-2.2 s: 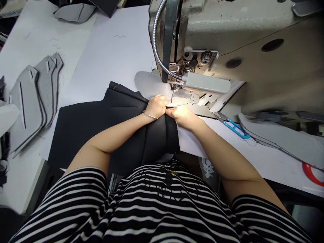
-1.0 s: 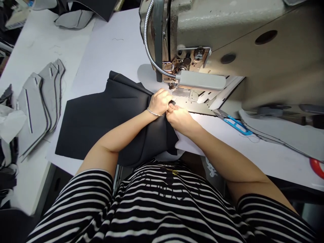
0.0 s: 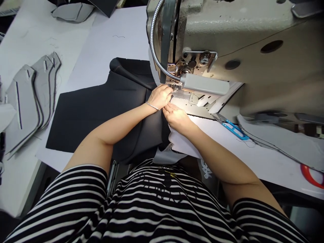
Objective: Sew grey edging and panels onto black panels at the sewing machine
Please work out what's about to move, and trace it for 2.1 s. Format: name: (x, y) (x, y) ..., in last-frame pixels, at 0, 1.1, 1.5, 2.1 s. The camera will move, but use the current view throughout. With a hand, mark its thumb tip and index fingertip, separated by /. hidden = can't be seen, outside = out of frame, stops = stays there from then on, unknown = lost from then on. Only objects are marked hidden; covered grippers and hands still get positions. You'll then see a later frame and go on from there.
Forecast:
large black panel with grey edging: (114, 111) (114, 105) (112, 98) (113, 91)
right hand: (166, 112)/(161, 108) (162, 113)/(160, 107) (157, 107)/(156, 105) (157, 103)/(157, 98)

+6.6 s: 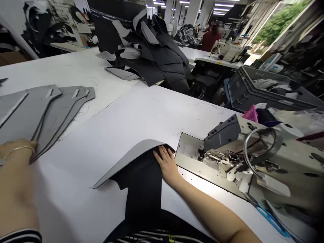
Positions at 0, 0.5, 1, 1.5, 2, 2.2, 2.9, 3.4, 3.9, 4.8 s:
narrow black panel with grey edging: (143, 175) (143, 175) (143, 175) (144, 174) (155, 194) (154, 197) (163, 199) (164, 200) (164, 200) (177, 197)
grey panel with white strips: hidden (58, 107) (127, 136) (91, 138) (115, 146) (127, 149) (159, 148) (157, 142) (158, 143) (165, 141)
right hand: (158, 162)/(153, 152) (158, 162)/(153, 151) (161, 159)/(160, 157) (163, 165)/(155, 156) (176, 178)/(167, 169) (176, 177)/(166, 169) (178, 179)/(172, 178) (179, 180)/(174, 179) (181, 181)/(177, 181) (193, 175)/(190, 180)

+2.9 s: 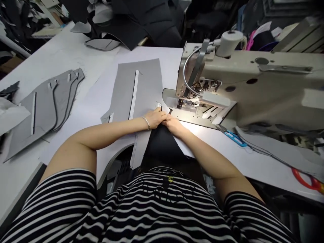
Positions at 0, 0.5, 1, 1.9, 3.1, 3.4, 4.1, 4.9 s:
narrow black panel with grey edging: (161, 143) (162, 143) (162, 143) (172, 140) (180, 145) (181, 143) (170, 143) (171, 144)
grey panel with white strips: (136, 98) (136, 95) (137, 96) (144, 92) (147, 94) (147, 93) (146, 97) (146, 99)
left hand: (159, 120)/(165, 119) (160, 119)/(166, 117) (160, 120)/(168, 117) (171, 114)/(176, 111) (174, 114)/(179, 113) (174, 111)/(179, 111) (171, 115)/(176, 112) (172, 116)/(176, 111)
right hand: (161, 122)/(158, 123) (162, 122)/(160, 124) (163, 122)/(162, 124) (173, 116)/(172, 122) (177, 118)/(174, 122) (178, 116)/(174, 120) (244, 127)/(235, 126) outside

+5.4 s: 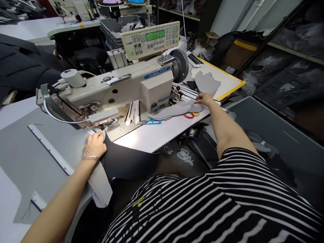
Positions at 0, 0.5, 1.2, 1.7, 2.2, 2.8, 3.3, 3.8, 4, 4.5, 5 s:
narrow black panel with grey edging: (126, 161) (125, 161) (131, 166) (130, 160) (116, 163) (126, 163) (127, 164) (125, 163) (125, 163) (123, 162) (123, 157)
grey panel with white strips: (52, 152) (52, 153) (40, 157) (40, 157) (47, 147) (58, 141) (60, 141) (59, 140) (57, 140) (50, 141) (46, 142)
long white plastic strip: (195, 97) (173, 109) (106, 146) (147, 141) (138, 157) (131, 168) (131, 170) (137, 188) (138, 188) (138, 186) (138, 183)
left hand: (102, 143)/(105, 135) (102, 143)/(105, 136) (128, 146)/(131, 152) (133, 147)/(130, 148) (103, 137)/(101, 140) (103, 145)/(102, 147) (102, 145)/(102, 146) (102, 144)/(105, 145) (102, 140)/(106, 143) (95, 146)/(102, 142) (96, 143)/(103, 141)

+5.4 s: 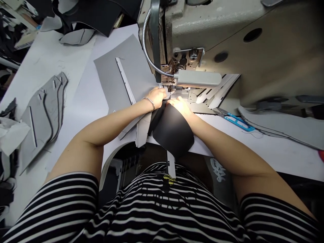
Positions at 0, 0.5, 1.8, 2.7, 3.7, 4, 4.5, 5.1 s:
narrow black panel with grey edging: (172, 128) (172, 126) (168, 135) (159, 133) (153, 133) stops
long white plastic strip: (171, 161) (167, 155) (163, 158) (152, 151) (154, 155) stops
left hand: (160, 101)/(164, 103) (164, 99)/(165, 102) (147, 114)/(151, 107) (151, 108)/(156, 109) (161, 104)/(165, 93) (161, 104)/(166, 91) (161, 104)/(167, 93) (159, 106)/(162, 100)
right hand: (167, 108)/(168, 109) (166, 105)/(167, 107) (170, 121)/(159, 119) (160, 118)/(155, 113) (159, 120)/(154, 114) stops

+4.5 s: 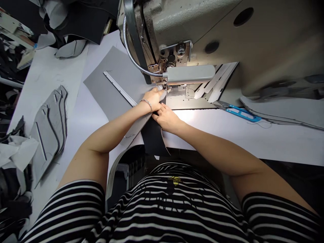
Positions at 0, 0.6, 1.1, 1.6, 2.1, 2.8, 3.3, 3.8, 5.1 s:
narrow black panel with grey edging: (153, 134) (153, 133) (153, 133) (153, 133) (154, 133) (152, 139) (157, 134) (158, 124) (161, 106)
grey panel with white strips: (122, 90) (123, 88) (121, 85) (121, 88) (120, 93) (124, 98) (122, 98) (123, 91) (123, 82)
left hand: (159, 105)/(163, 92) (156, 107)/(159, 100) (147, 107)/(153, 108) (150, 110)/(156, 108) (151, 113)/(156, 110) (157, 118)/(159, 118) (161, 112)/(163, 112) (162, 103)/(164, 102) (159, 109)/(162, 105)
right hand: (159, 121)/(152, 115) (157, 120)/(153, 115) (156, 118)/(150, 113) (158, 119)/(152, 113) (157, 121)/(155, 117) (156, 130)/(156, 131) (159, 123)/(157, 123) (161, 115)/(159, 117) (161, 115)/(159, 117)

